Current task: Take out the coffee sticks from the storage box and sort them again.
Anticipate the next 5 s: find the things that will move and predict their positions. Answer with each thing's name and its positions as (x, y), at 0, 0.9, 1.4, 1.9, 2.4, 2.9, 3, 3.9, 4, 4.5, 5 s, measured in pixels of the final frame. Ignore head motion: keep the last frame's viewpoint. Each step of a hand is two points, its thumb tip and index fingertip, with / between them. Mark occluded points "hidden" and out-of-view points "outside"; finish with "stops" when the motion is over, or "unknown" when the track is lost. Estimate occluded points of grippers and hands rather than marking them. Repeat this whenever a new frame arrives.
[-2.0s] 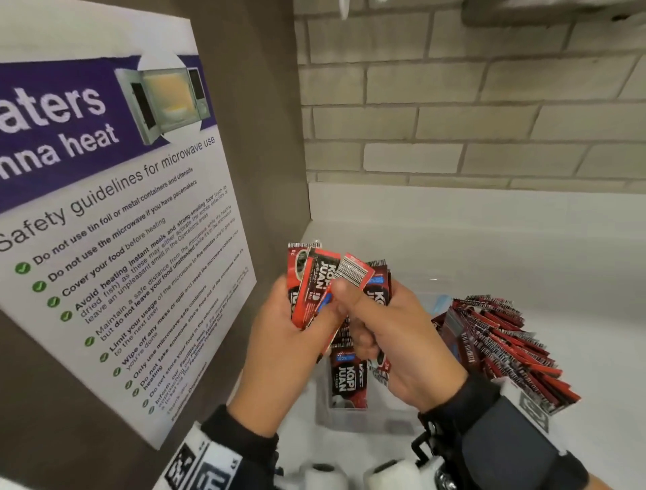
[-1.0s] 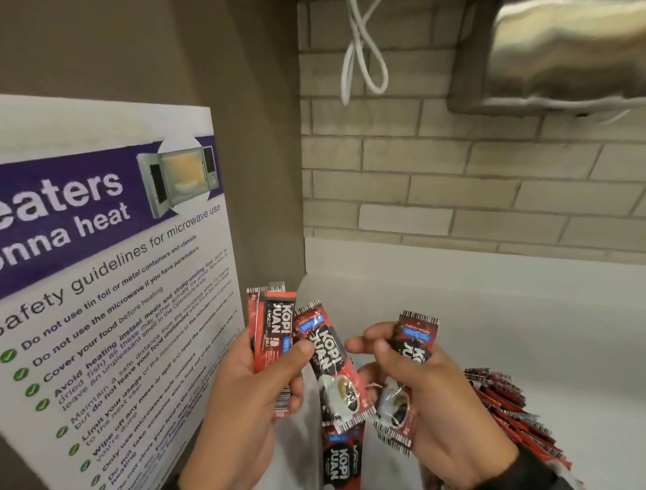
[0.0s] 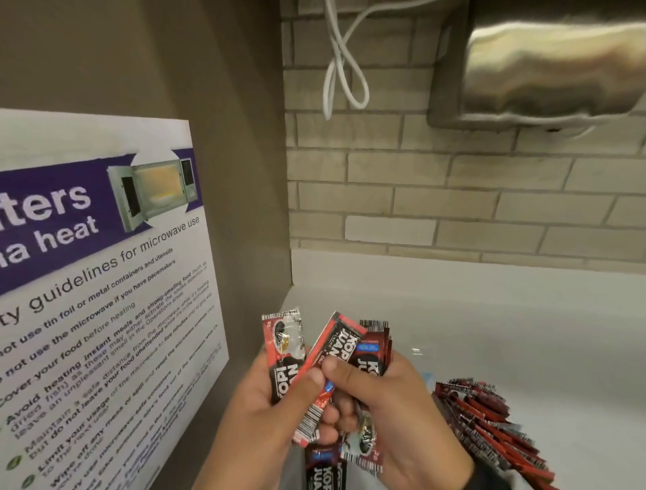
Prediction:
bunch of red and black coffee sticks: (286, 364) (271, 374) (280, 384) (289, 395) (306, 378) (306, 348) (283, 385) (327, 388) (328, 385) (332, 403) (337, 378)
red and black Kopi Juan coffee stick: (329, 376) (337, 369) (343, 364) (365, 383) (379, 368) (390, 372) (383, 379) (335, 391) (329, 387) (334, 414) (338, 382)
left hand: (326, 381)/(323, 345) (337, 382)/(308, 375) (329, 395)/(309, 384) (341, 398)/(330, 376) (314, 385)/(310, 358) (264, 366)/(264, 338) (262, 362)/(262, 337) (314, 430)/(348, 354) (320, 397)/(355, 349) (339, 378)/(356, 366) (377, 388)/(391, 354)
right hand: (318, 362)/(322, 373) (344, 343)/(343, 337) (407, 307)/(315, 321) (338, 353)/(329, 334) (344, 343)/(342, 343) (364, 340)/(355, 340) (383, 325)/(346, 346) (313, 394)/(331, 308) (304, 406)/(338, 300) (329, 364)/(304, 311) (335, 324)/(319, 308)

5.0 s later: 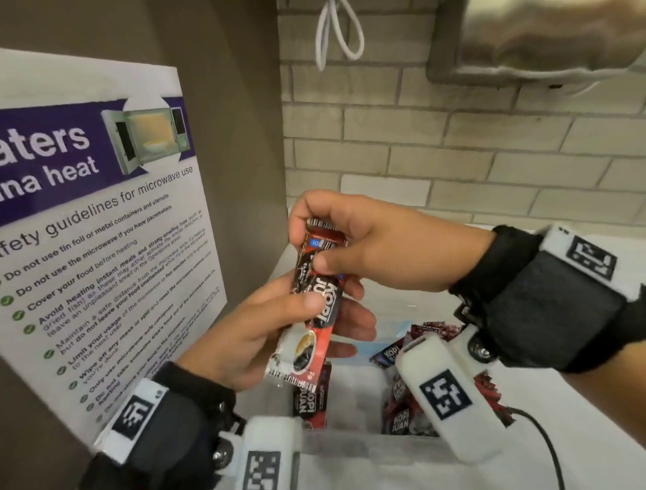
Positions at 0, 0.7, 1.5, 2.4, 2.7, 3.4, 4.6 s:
bunch of red and black coffee sticks: (311, 303) (268, 289) (220, 308) (248, 338) (267, 328) (280, 331) (268, 377)
red and black Kopi Juan coffee stick: (312, 306) (288, 286) (310, 393) (309, 400) (310, 389) (305, 385) (303, 394)
left hand: (341, 306)/(360, 287) (301, 275)/(308, 264) (240, 293)/(246, 285) (271, 331)/(270, 325) (284, 321)/(291, 313) (295, 327)/(303, 316) (285, 373)/(294, 344)
right hand: (314, 262)/(297, 244) (295, 263)/(296, 238) (315, 376)/(300, 374) (290, 438)/(314, 436) (275, 418)/(309, 445) (260, 411)/(307, 451) (298, 399)/(289, 360)

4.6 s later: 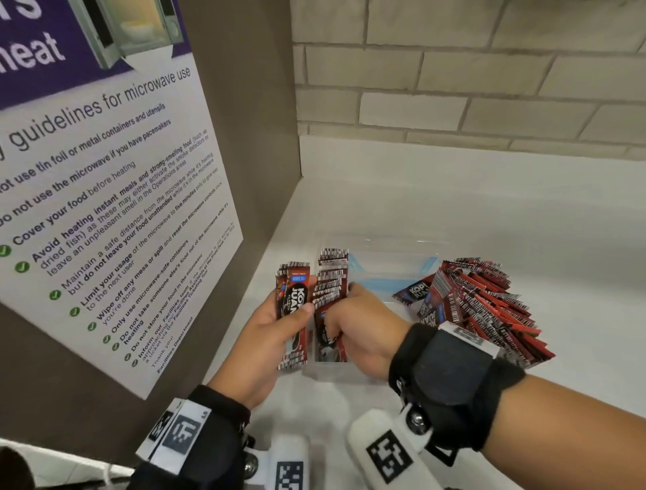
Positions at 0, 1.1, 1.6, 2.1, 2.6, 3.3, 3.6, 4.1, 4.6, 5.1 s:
bunch of red and black coffee sticks: (294, 313) (286, 311) (284, 308) (314, 283) (263, 272) (251, 305) (255, 306) (281, 297) (309, 292) (270, 292)
red and black Kopi Juan coffee stick: (329, 328) (333, 331) (335, 330) (342, 332) stops
red and black Kopi Juan coffee stick: hidden hidden hidden (340, 278) (394, 244) (362, 280) (365, 278) (377, 277) stops
red and black Kopi Juan coffee stick: hidden hidden hidden hidden hidden hidden hidden hidden (342, 236) (366, 280)
left hand: (312, 309)/(319, 281) (303, 317)/(310, 300) (305, 308)/(307, 292) (363, 295)/(349, 265) (269, 234)/(290, 251) (256, 267)/(277, 282) (279, 277)/(283, 281) (302, 265)/(304, 277) (319, 275)/(332, 259) (272, 272)/(289, 271)
right hand: (326, 334)/(312, 296) (349, 350)/(343, 323) (349, 349)/(346, 319) (326, 252)/(340, 235) (399, 234)/(385, 222) (371, 256)/(367, 252) (372, 257)/(366, 255) (362, 209)/(359, 198) (348, 214)/(358, 199) (381, 252)/(373, 249)

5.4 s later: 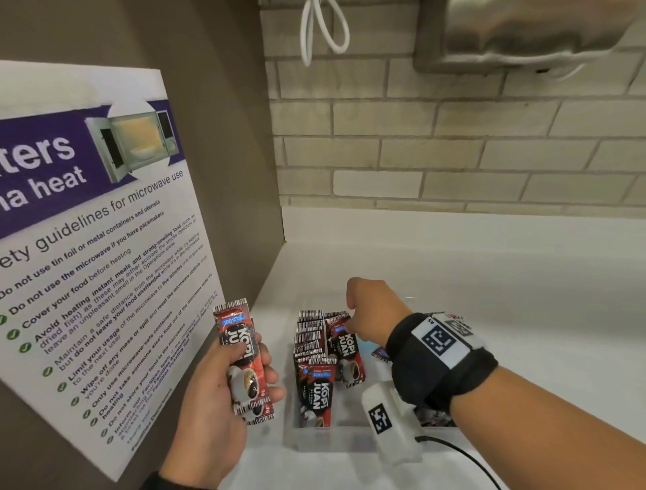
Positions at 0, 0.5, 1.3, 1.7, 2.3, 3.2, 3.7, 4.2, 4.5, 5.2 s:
bunch of red and black coffee sticks: (243, 361) (244, 358) (245, 359) (248, 361) (277, 357) (246, 368) (249, 369) (248, 369) (250, 371) (250, 385)
red and black Kopi Juan coffee stick: hidden hidden hidden hidden (296, 332) (344, 343) (346, 347) (340, 344) stops
left hand: (247, 339)/(263, 341) (248, 338)/(263, 338) (248, 340)/(264, 340) (252, 339)/(267, 339) (301, 331)/(302, 314) (244, 330)/(261, 333) (248, 332)/(266, 336) (248, 333)/(266, 337) (250, 334)/(266, 338) (253, 348)/(268, 352)
right hand: (353, 316)/(349, 302) (343, 315)/(342, 308) (331, 316)/(330, 308) (336, 315)/(338, 312) (293, 297)/(304, 289) (347, 325)/(345, 311) (357, 327)/(353, 315) (355, 330)/(352, 312) (353, 328)/(353, 306) (327, 388)/(338, 387)

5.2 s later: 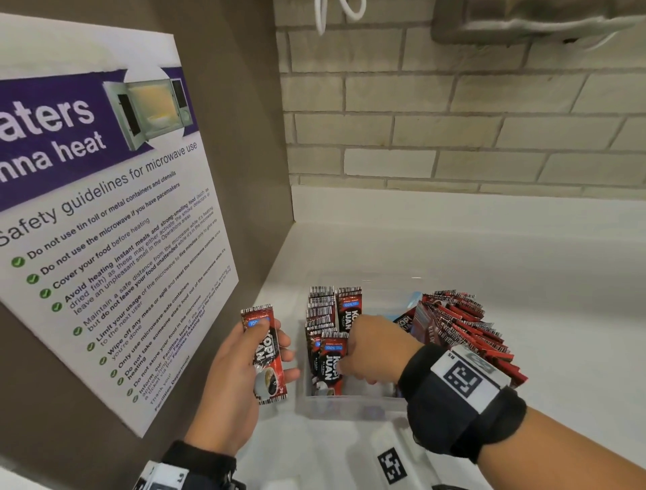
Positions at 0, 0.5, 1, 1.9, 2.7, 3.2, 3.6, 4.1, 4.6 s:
bunch of red and black coffee sticks: (264, 355) (269, 353) (286, 368) (296, 337) (352, 317) (348, 326) (348, 318) stops
left hand: (267, 320)/(281, 324) (272, 321)/(288, 326) (299, 338)/(310, 340) (310, 331)/(307, 305) (283, 327)/(277, 317) (277, 335)/(283, 328) (301, 350)/(311, 345) (319, 354)/(309, 341) (315, 349)/(318, 332)
right hand: (338, 360)/(349, 360) (324, 366)/(339, 374) (324, 363)/(339, 368) (346, 291)/(346, 295) (366, 284)/(353, 285) (364, 290)/(361, 282) (346, 346)/(354, 340) (330, 347)/(335, 326) (349, 353)/(347, 366)

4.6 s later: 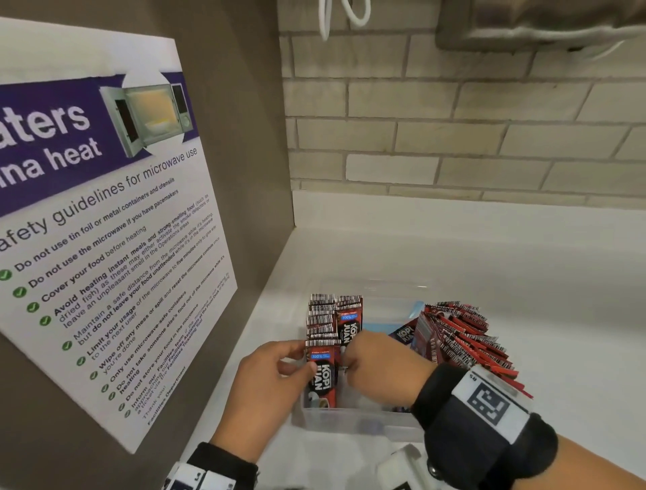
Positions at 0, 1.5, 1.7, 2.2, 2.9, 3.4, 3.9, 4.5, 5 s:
left hand: (314, 360)/(317, 342) (314, 359)/(308, 332) (318, 356)/(317, 334) (314, 358)/(317, 342) (305, 361)/(306, 342) (324, 363)/(311, 350) (321, 365)/(307, 356) (331, 373)/(304, 299) (330, 367)/(311, 285)
right hand: (349, 365)/(347, 377) (335, 378)/(331, 363) (334, 370)/(335, 367) (325, 389)/(329, 373) (329, 386)/(333, 369) (327, 368)/(331, 365) (321, 373)/(331, 362) (334, 368)/(348, 380) (307, 423)/(329, 421)

